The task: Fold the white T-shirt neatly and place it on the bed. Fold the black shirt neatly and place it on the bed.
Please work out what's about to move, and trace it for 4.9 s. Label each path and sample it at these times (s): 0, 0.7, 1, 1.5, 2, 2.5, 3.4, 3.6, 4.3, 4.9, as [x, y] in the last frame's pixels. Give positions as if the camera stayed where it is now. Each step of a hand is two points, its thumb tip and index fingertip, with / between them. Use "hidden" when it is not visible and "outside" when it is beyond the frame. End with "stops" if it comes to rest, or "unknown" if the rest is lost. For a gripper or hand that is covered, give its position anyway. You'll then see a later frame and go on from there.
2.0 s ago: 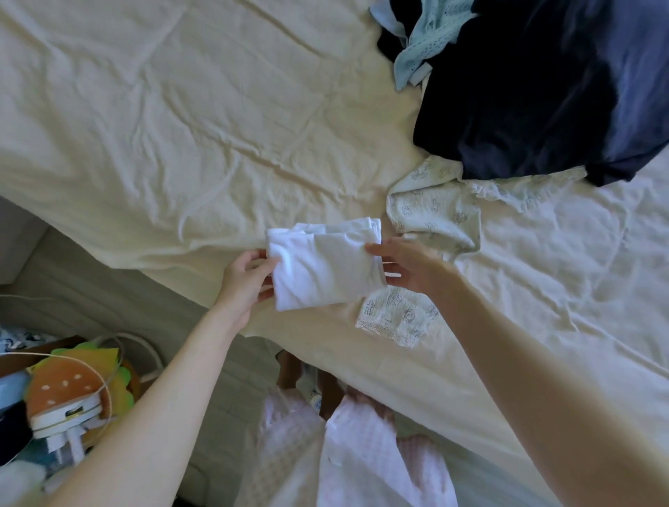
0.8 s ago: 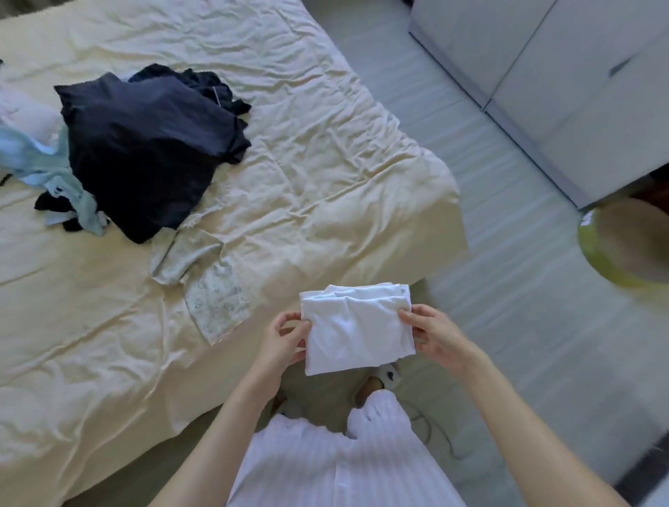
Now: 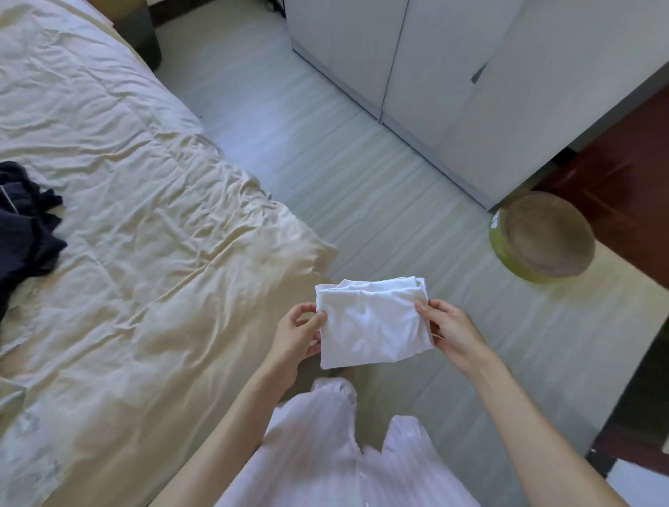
folded white T-shirt: [373, 323] [418, 145] [383, 129] [281, 163] [198, 193] [185, 196] [187, 203] stops
left hand: [324, 316]/[325, 313] [383, 158]/[381, 155] [361, 153]/[357, 152] [278, 192]/[278, 195] [202, 221]/[201, 223] [196, 221]/[196, 222] [222, 209]/[200, 228] [263, 242]/[245, 266] [411, 449]/[387, 496] outside
right hand: [413, 304]/[410, 304] [439, 115]/[439, 118] [385, 95]/[383, 99] [261, 140]/[263, 135] [171, 177]/[171, 179] [160, 177]/[159, 180] [209, 193]/[180, 200] [231, 211]/[197, 221] [338, 400]/[292, 420] outside

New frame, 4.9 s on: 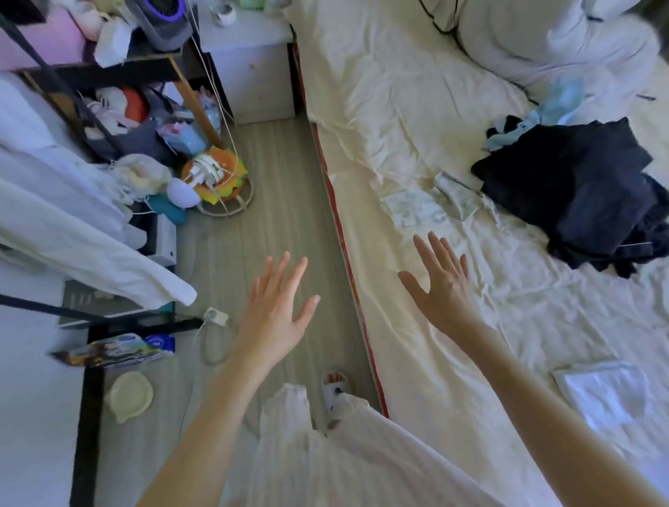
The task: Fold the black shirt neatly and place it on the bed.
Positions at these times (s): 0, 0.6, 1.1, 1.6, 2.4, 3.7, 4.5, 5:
black shirt with white piping: [573, 188] [573, 188] [573, 188] [567, 185] [553, 153] [495, 157] [516, 72] [457, 61]
left hand: [315, 293]/[302, 252] [299, 152]/[300, 130] [390, 138]/[399, 125] [424, 178]/[433, 168] [465, 128]/[465, 129] [431, 124]/[448, 115] outside outside
right hand: [400, 272]/[416, 235] [353, 170]/[372, 153] [435, 144]/[453, 137] [482, 172]/[501, 175] [467, 140]/[466, 140] [455, 138]/[444, 141] outside outside

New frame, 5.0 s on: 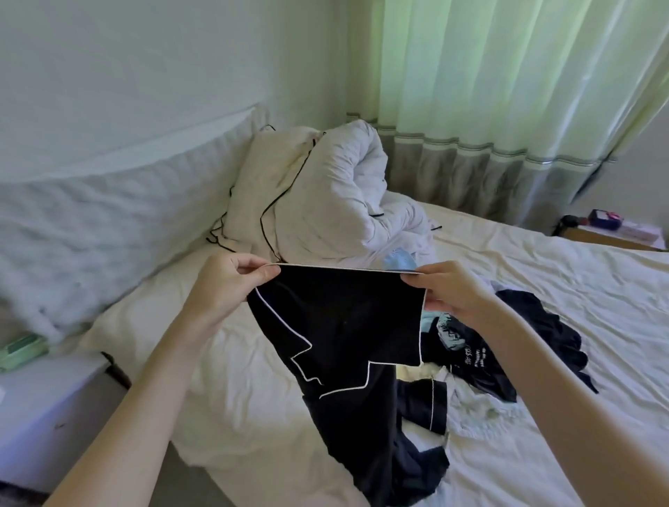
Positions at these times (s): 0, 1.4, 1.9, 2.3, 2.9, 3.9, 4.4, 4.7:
black shirt with white piping: [358, 376] [372, 417] [365, 418] [366, 427] [384, 412] [392, 363] [397, 331] [370, 410]
left hand: [277, 267]/[278, 268] [282, 346]/[295, 337] [260, 361]/[280, 349] [283, 372]/[290, 364] [265, 351]/[260, 324] [273, 269]/[269, 266] [251, 191]/[247, 199] [200, 245]/[184, 268]
right hand: [401, 279]/[396, 281] [438, 337]/[434, 334] [437, 355]/[434, 355] [451, 364]/[449, 372] [458, 322]/[453, 323] [447, 258]/[444, 256] [475, 174]/[477, 182] [504, 201]/[516, 203]

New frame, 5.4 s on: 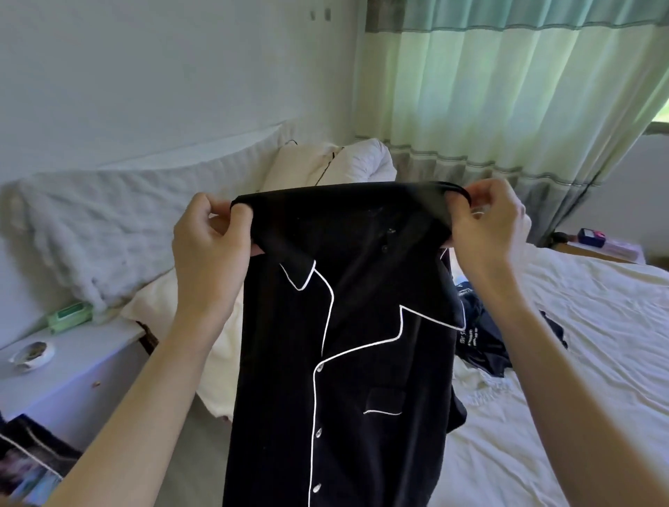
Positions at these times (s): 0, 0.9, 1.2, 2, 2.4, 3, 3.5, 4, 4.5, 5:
black shirt with white piping: [345, 376] [335, 384] [333, 385] [323, 387] [328, 382] [324, 376] [316, 360] stops
left hand: [241, 206]/[241, 215] [277, 322]/[279, 321] [274, 347]/[269, 350] [253, 309]/[251, 311] [260, 309]/[262, 311] [259, 308]/[257, 312] [251, 323]/[248, 327] [266, 316]/[264, 326] [248, 312]/[247, 314] [232, 306]/[224, 305]
right hand: [453, 186]/[458, 192] [338, 304]/[341, 301] [315, 345]/[322, 336] [319, 293]/[321, 302] [315, 277]/[322, 282] [312, 301]/[317, 301] [292, 338]/[299, 326] [295, 348]/[306, 332] stops

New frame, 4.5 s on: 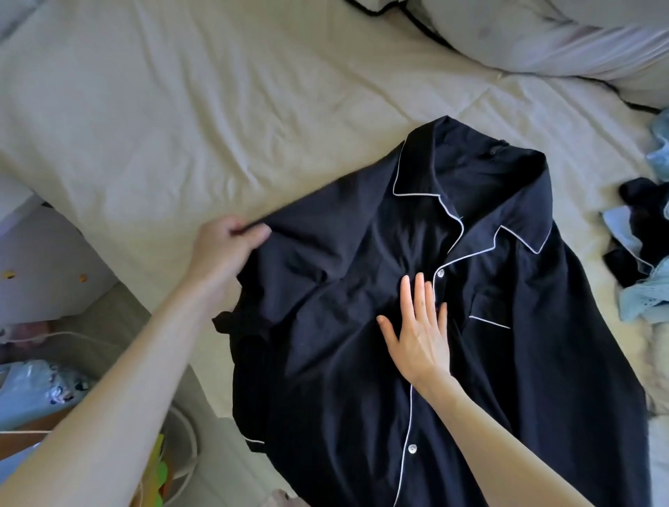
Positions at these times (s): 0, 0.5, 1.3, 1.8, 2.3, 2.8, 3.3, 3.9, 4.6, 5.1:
black shirt with white piping: [429, 340] [425, 337] [425, 346] [416, 374] [414, 362] [414, 360] [414, 360] [453, 380] [425, 362] [420, 364]
left hand: [267, 224]/[263, 232] [219, 197]/[197, 181] [292, 430]/[294, 426] [236, 481]/[224, 500] outside outside/[248, 474] [433, 430]/[430, 381] [535, 404]/[540, 407] [386, 433]/[376, 426] [528, 282]/[491, 269]
right hand: [381, 315]/[408, 276] [382, 329]/[401, 288] [410, 465]/[426, 420] [400, 500]/[415, 450] outside/[414, 465] outside/[452, 471] [496, 411]/[529, 370] [609, 356]/[549, 351] [548, 473]/[533, 465] [590, 372]/[582, 365]

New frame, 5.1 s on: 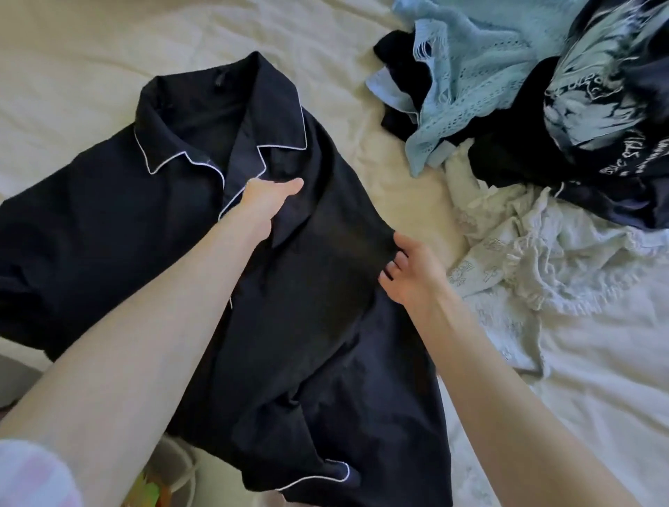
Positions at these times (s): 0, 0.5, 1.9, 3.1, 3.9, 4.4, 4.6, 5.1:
black shirt with white piping: [246, 298] [276, 274] [243, 301] [249, 300] [263, 308] [263, 310] [252, 321] [265, 307]
left hand: [305, 179]/[287, 183] [343, 114]/[334, 111] [186, 443]/[183, 439] outside [223, 363]/[201, 330] [244, 323]/[247, 321] [325, 366]/[333, 364] [261, 388]/[251, 346]
right hand: [386, 236]/[380, 233] [418, 223]/[422, 230] [258, 449]/[258, 445] [191, 375]/[196, 316] [313, 373]/[318, 331] [344, 347]/[332, 341] [407, 313]/[384, 315] [404, 320]/[403, 323]

